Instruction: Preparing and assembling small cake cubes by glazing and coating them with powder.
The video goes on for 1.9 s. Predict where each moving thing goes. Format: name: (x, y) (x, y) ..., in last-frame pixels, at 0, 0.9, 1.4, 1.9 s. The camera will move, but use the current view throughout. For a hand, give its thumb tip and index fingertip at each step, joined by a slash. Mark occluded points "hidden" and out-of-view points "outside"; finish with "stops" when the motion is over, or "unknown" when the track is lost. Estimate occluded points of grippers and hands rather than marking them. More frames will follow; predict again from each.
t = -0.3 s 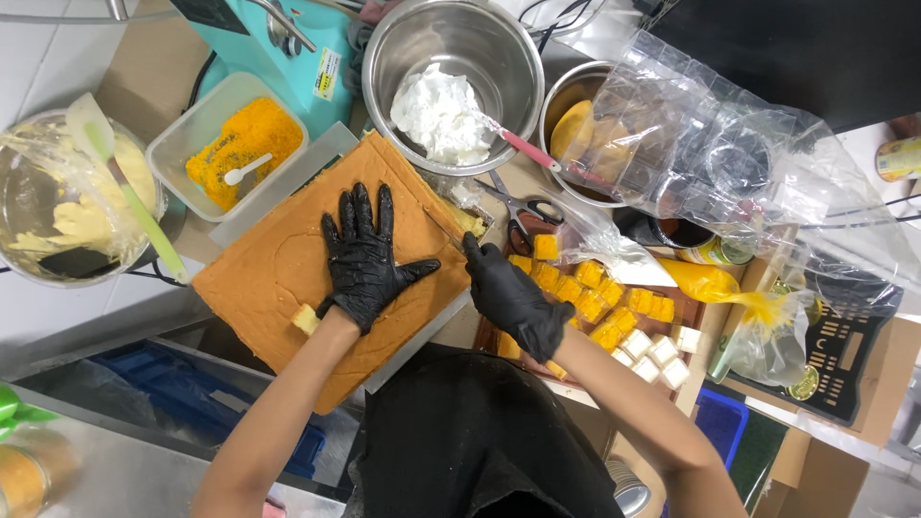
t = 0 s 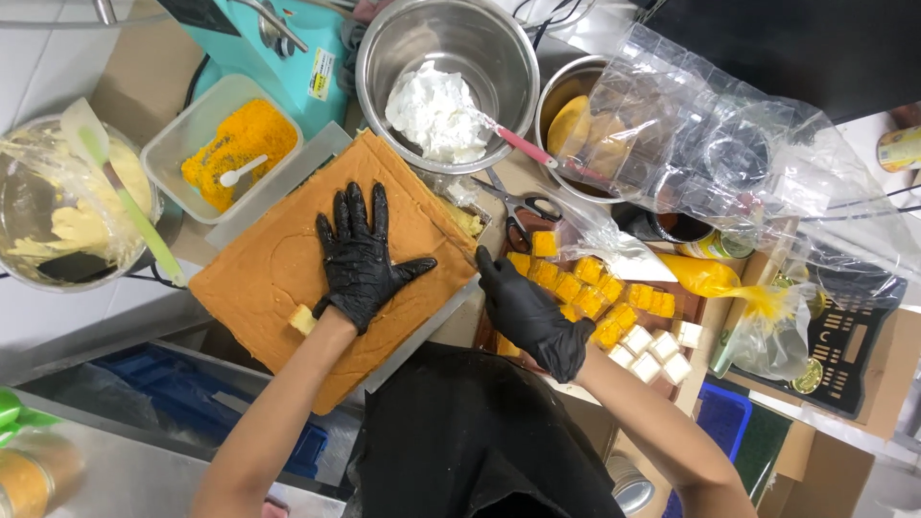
small knife: (466, 255) (483, 281) (488, 298) (503, 315)
left hand: (431, 260)/(384, 187) (462, 293)/(434, 230) stops
right hand: (481, 293)/(480, 239) (509, 299)/(498, 315) (493, 339)/(497, 294) (519, 358)/(511, 319)

